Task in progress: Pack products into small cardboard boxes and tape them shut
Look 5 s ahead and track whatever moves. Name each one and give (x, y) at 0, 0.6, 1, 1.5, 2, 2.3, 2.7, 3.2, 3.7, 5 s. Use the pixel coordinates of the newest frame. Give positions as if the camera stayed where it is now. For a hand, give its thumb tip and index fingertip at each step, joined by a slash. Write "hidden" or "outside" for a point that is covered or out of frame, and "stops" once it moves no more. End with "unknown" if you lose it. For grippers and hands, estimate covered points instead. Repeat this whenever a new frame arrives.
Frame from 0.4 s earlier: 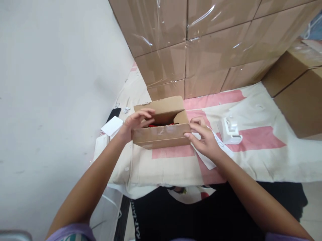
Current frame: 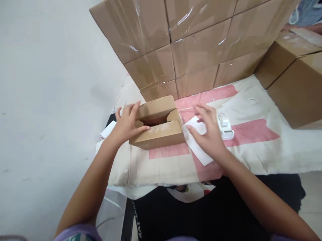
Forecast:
strip of clear tape: hidden hidden hidden (235, 129) (230, 140) (230, 142) (233, 146) (233, 144) stops
left hand: (148, 124)/(140, 102) (157, 138)/(157, 124) (226, 141)/(235, 116) (224, 140)/(228, 108) (226, 139)/(226, 113) (224, 139)/(228, 112) (224, 141)/(226, 111) (225, 141)/(228, 112) (225, 140)/(228, 113) (232, 136)/(230, 113)
right hand: (189, 126)/(192, 107) (231, 122)/(229, 130) (229, 122)/(227, 130) (234, 123)/(242, 137) (231, 139)/(239, 155) (232, 140)/(241, 158) (235, 142)/(245, 161) (236, 142)/(247, 163) (234, 145)/(246, 163) (232, 145)/(246, 162)

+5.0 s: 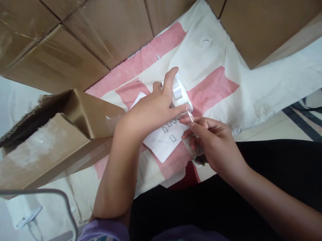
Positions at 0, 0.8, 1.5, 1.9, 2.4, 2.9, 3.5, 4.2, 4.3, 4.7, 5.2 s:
strip of clear tape: (190, 116) (189, 119) (189, 119) (190, 118) (188, 118) (188, 119) (191, 121) (189, 129) (188, 131) (190, 133) (194, 139)
left hand: (186, 107)/(178, 70) (188, 111)/(179, 68) (188, 111)/(186, 76) (186, 111)/(184, 70) (185, 110)/(186, 72) (185, 111)/(187, 74) (187, 113)/(183, 72) (184, 116)/(181, 79) (183, 116)/(181, 79) (183, 117)/(179, 80) (189, 111)/(180, 78)
right hand: (188, 123)/(209, 141) (188, 123)/(208, 142) (188, 122)/(206, 140) (187, 121)/(202, 140) (187, 119)/(202, 137) (185, 120)/(202, 136) (187, 127)/(205, 138) (188, 131)/(204, 145) (187, 133)/(202, 147) (187, 136)/(202, 149) (195, 132)/(209, 147)

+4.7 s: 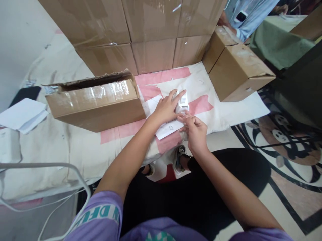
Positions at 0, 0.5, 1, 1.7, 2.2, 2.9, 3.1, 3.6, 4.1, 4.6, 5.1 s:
small cardboard box: (96, 102) (96, 102) (96, 102) (96, 102) (96, 102) (96, 102) (96, 102) (96, 102) (114, 105) stops
strip of clear tape: (186, 115) (188, 119) (186, 118) (186, 118) (186, 118) (188, 115) (193, 113) (163, 103) (99, 68) (111, 85) (118, 84)
left hand: (181, 113)/(185, 91) (186, 110)/(185, 91) (184, 112)/(185, 91) (179, 114)/(185, 91) (186, 108)/(184, 91) (187, 108)/(184, 88) (183, 89)/(186, 94) (162, 104)/(169, 102) (77, 64)/(89, 82) (109, 77)/(115, 83) (124, 88)/(122, 74)
right hand: (185, 115)/(190, 128) (190, 113)/(195, 125) (185, 117)/(190, 128) (182, 120)/(189, 127) (183, 118)/(188, 126) (187, 119)/(195, 130) (190, 115)/(195, 129) (159, 110)/(168, 125) (134, 103)/(134, 83) (127, 98)/(122, 88) (127, 98)/(122, 88)

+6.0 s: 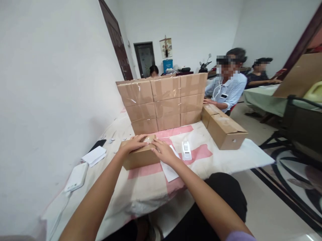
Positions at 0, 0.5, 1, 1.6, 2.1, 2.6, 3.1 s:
white paper sheet with drawn marks: (170, 167) (171, 163) (169, 160) (167, 157) (170, 155) (169, 151) (167, 150)
left hand: (150, 142)/(149, 136) (149, 137)/(149, 135) stops
right hand: (152, 149)/(150, 143) (165, 154)/(170, 148) (162, 157)/(169, 149) (169, 151)/(171, 142) (175, 149)/(172, 140) (178, 150)/(174, 144) (172, 158)/(170, 155)

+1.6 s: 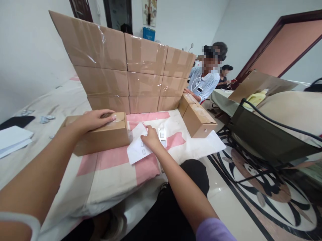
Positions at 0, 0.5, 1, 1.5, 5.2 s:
white paper sheet with drawn marks: (138, 145) (142, 142) (141, 137) (139, 137) (140, 139)
right hand: (142, 137)/(145, 127) (150, 136)/(147, 125) (154, 137)/(149, 130) (145, 145)/(143, 142) (135, 146)/(135, 146)

